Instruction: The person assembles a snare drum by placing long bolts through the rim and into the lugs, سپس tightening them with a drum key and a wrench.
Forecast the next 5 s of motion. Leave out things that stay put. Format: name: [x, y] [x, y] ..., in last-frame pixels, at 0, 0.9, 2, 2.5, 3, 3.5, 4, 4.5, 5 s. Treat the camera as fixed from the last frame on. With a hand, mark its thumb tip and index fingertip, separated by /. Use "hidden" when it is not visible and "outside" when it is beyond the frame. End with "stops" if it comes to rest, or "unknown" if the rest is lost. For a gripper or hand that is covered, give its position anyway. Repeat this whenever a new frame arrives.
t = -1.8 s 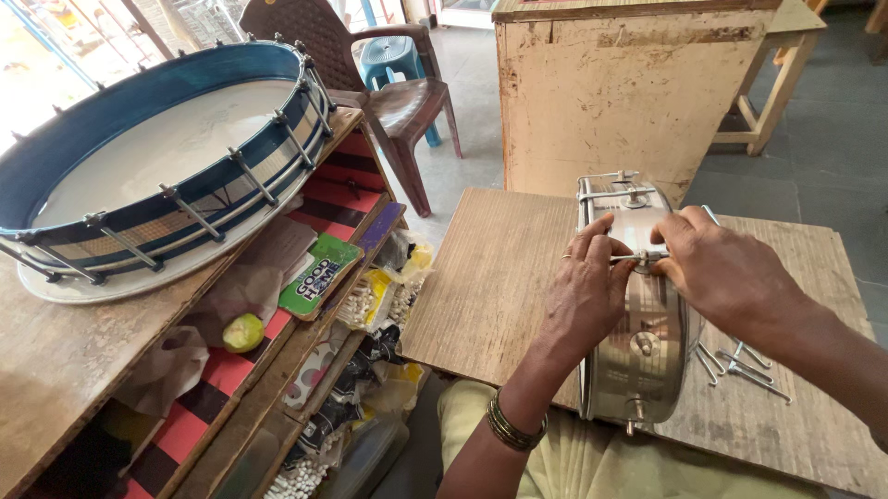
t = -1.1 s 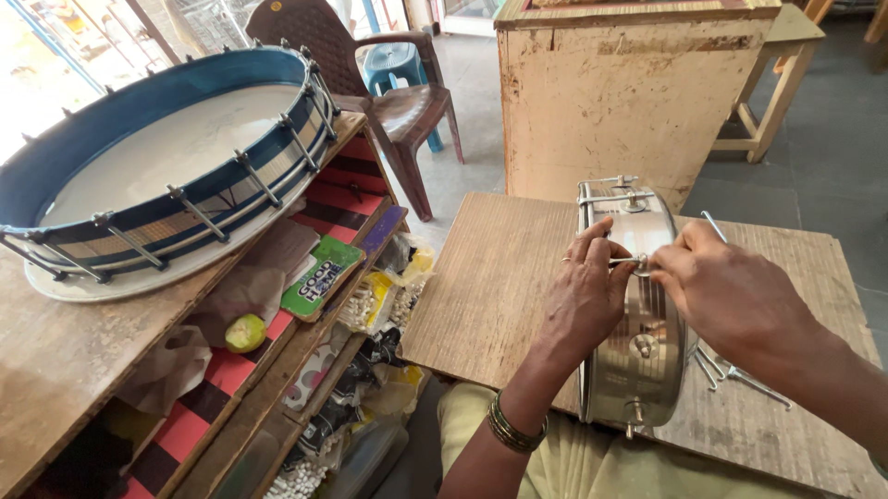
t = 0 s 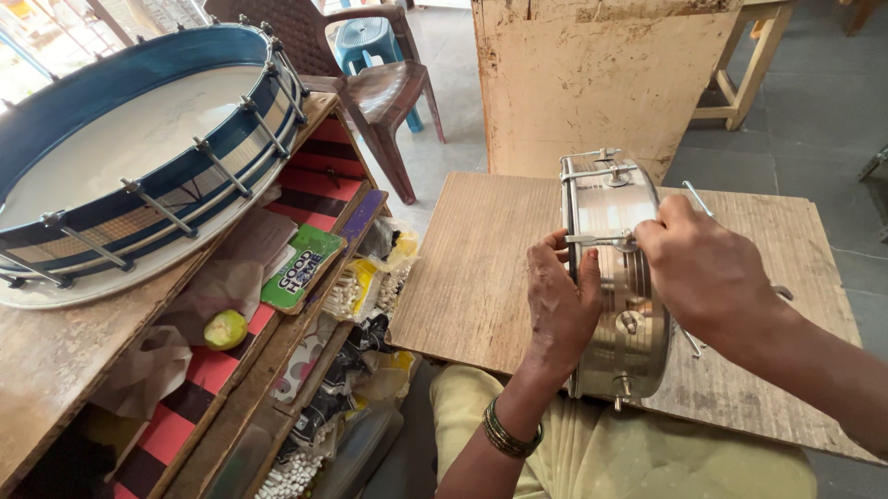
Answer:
left hand: [592, 253]/[564, 234] [591, 253]/[562, 239] [564, 237]/[560, 250] [567, 242]/[557, 236] [557, 242]/[556, 237] stops
right hand: [652, 243]/[654, 234] [651, 237]/[643, 222] [638, 238]/[632, 224] [634, 239]/[630, 225] [630, 244]/[625, 224] [622, 239]/[623, 226] [627, 240]/[629, 229] stops

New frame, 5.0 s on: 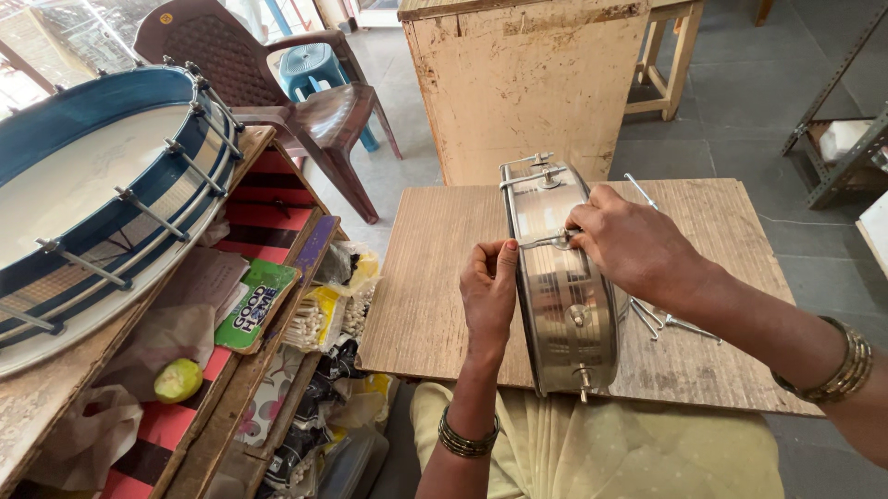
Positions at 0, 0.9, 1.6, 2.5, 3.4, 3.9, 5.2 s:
small metal wrench: hidden hidden hidden [575, 229] [596, 209] hidden [654, 434]
left hand: [512, 243]/[512, 251] [517, 241]/[515, 252] [514, 238]/[508, 241] [535, 255]/[510, 243] [545, 258]/[546, 230] [538, 262]/[540, 238] [531, 200]/[525, 189]
right hand: [572, 245]/[578, 229] [582, 237]/[588, 227] [572, 241]/[570, 227] [581, 240]/[581, 224] [605, 207]/[605, 198] [574, 214]/[554, 192] [625, 366]/[615, 383]

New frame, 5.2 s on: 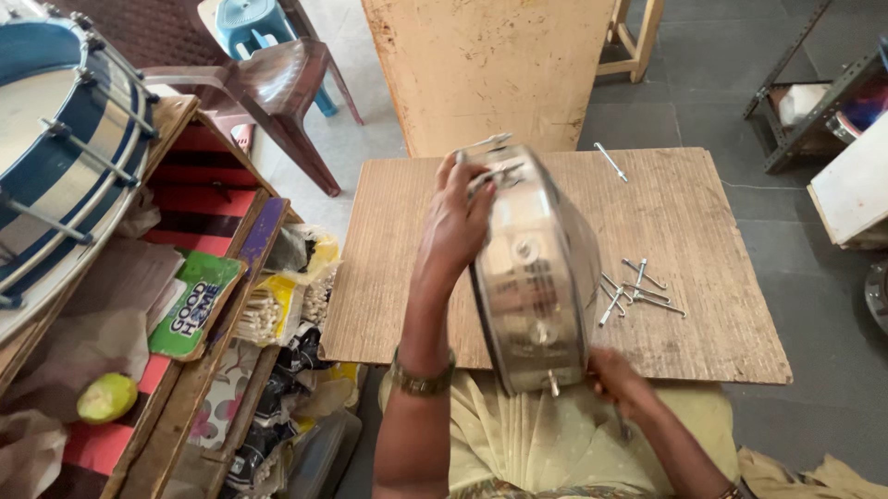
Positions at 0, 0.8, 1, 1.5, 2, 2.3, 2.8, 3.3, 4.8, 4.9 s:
steel snare drum: [531, 269] [514, 293] [525, 282] [446, 275] [506, 273] [509, 269] [512, 270] [508, 268] [538, 260] [539, 261]
small metal wrench: [620, 416] [597, 363] [588, 341] [551, 257] [521, 213] [512, 207] [511, 222] hidden hidden hidden
long tension bolt with nut: hidden [498, 315] [498, 298] [439, 257] [501, 253] [505, 253] [503, 259] [492, 245] [549, 234] [546, 230]
left hand: [491, 187]/[484, 174] [490, 322]/[481, 307] [494, 308]/[480, 296] [437, 262]/[426, 259] [506, 255]/[491, 248] [506, 254]/[496, 247] [506, 262]/[497, 254] [492, 247]/[477, 245] [551, 240]/[538, 230] [550, 233]/[537, 225]
right hand: [592, 349]/[582, 366] [526, 326]/[513, 327] [552, 318]/[542, 316] [625, 156]/[598, 156] [507, 95]/[485, 108] [461, 100]/[452, 118] [460, 135]/[455, 149] [550, 274]/[548, 275] [548, 303]/[555, 294] [563, 287]/[578, 272]

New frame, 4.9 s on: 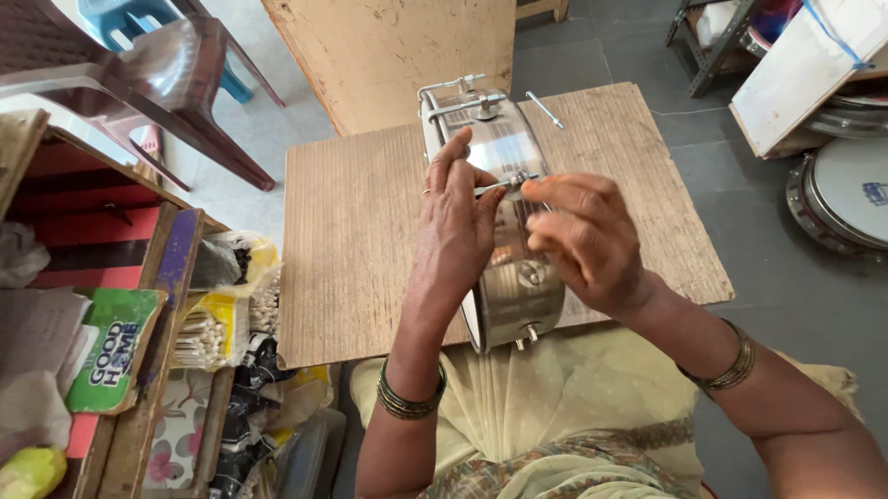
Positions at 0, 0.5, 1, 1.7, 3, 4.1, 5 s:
steel snare drum: [494, 219] [493, 224] [491, 227] [476, 231] [486, 227] [490, 224] [493, 222]
small metal wrench: hidden [624, 202] hidden hidden hidden [514, 228] [514, 234]
long tension bolt with nut: [497, 186] [479, 187] [482, 191] [472, 192] stops
left hand: [501, 188]/[487, 182] [482, 190]/[469, 184] [465, 186]/[461, 175] [460, 136]/[430, 117] [471, 111]/[465, 100] [469, 109]/[463, 101] [476, 107]/[471, 100]
right hand: [521, 241]/[534, 224] [608, 135]/[605, 120] [503, 190]/[519, 174] [499, 191]/[512, 189] [490, 216]/[498, 215] [515, 283]/[512, 283] [497, 276]/[505, 275]

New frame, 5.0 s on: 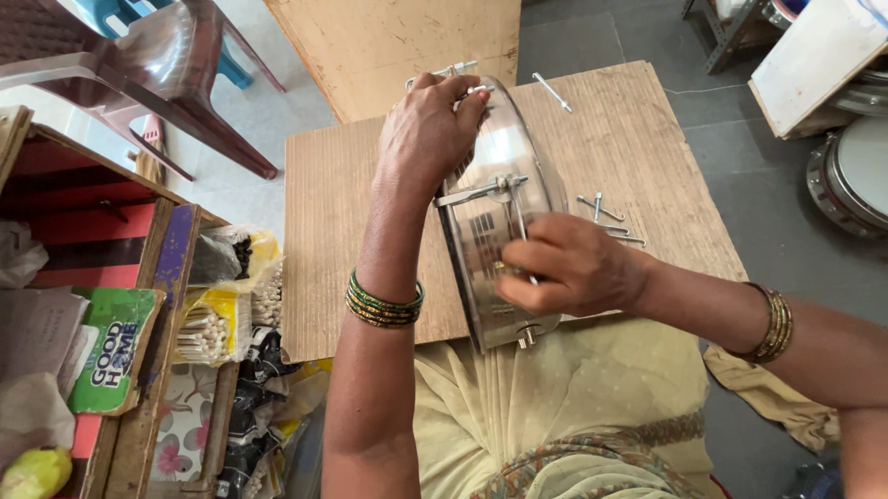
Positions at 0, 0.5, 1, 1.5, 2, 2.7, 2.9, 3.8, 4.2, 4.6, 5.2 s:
steel snare drum: [499, 213] [496, 215] [497, 218] [497, 215] [496, 207] [568, 184] [568, 171] [564, 188] [550, 195] [517, 180] [460, 204]
small metal wrench: [522, 230] [510, 112] [533, 225] [512, 106] [598, 252] hidden hidden [597, 181] [595, 178] [593, 175] hidden
long tension bolt with nut: hidden hidden hidden hidden hidden hidden hidden hidden hidden [561, 101] [470, 130]
left hand: [480, 92]/[474, 84] [476, 94]/[469, 82] [477, 93]/[471, 84] [479, 92]/[473, 79] [480, 82]/[473, 76] [547, 213]/[513, 154] [594, 253]/[551, 189] [574, 101]/[581, 56] [607, 137]/[607, 112] [552, 104]/[539, 93] [463, 144]/[453, 135]
right hand: [503, 275]/[512, 275] [478, 58]/[476, 63] [531, 278]/[537, 283] [486, 56]/[484, 68] [575, 255]/[583, 232] [682, 111]/[653, 122] [663, 111]/[635, 114] [601, 165]/[570, 195] [567, 167]/[543, 189] [638, 114]/[596, 138] [485, 146]/[485, 141]

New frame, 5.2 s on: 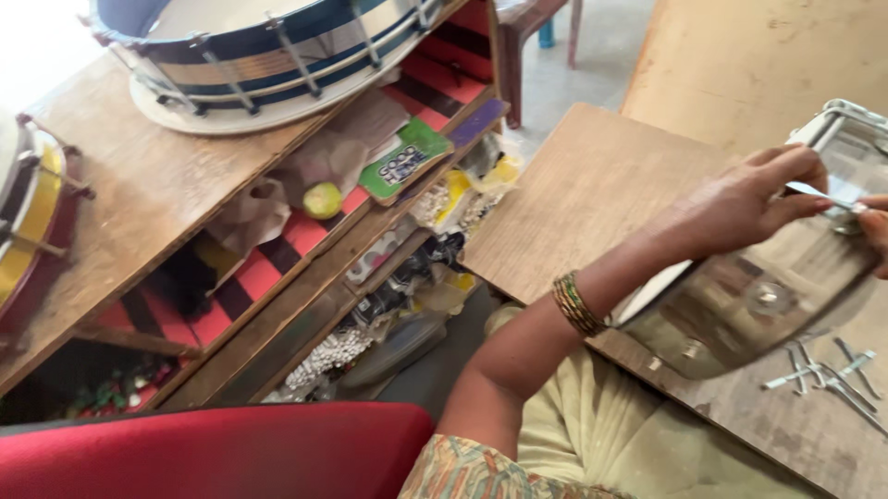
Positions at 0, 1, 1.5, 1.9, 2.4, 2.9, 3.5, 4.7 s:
steel snare drum: [763, 252] [729, 299] [729, 300] [790, 264] [791, 264] [789, 262] [786, 265] [794, 264]
small metal wrench: hidden hidden hidden outside [868, 279] hidden hidden [870, 214]
long tension bolt with nut: [824, 197] hidden hidden [838, 221] [821, 205] [825, 205] [824, 203] [832, 201]
left hand: [827, 204]/[815, 190] [789, 218]/[776, 208] [783, 231]/[770, 217] [820, 221]/[818, 192] [809, 204]/[798, 171] [813, 207]/[794, 174] [815, 202]/[791, 172] [816, 191]/[802, 162]
right hand: [813, 221]/[812, 217] [721, 223]/[725, 215] [705, 205]/[708, 189] [886, 241]/outside [872, 275]/[879, 213] [862, 236]/[885, 205] [863, 227]/[883, 218] outside

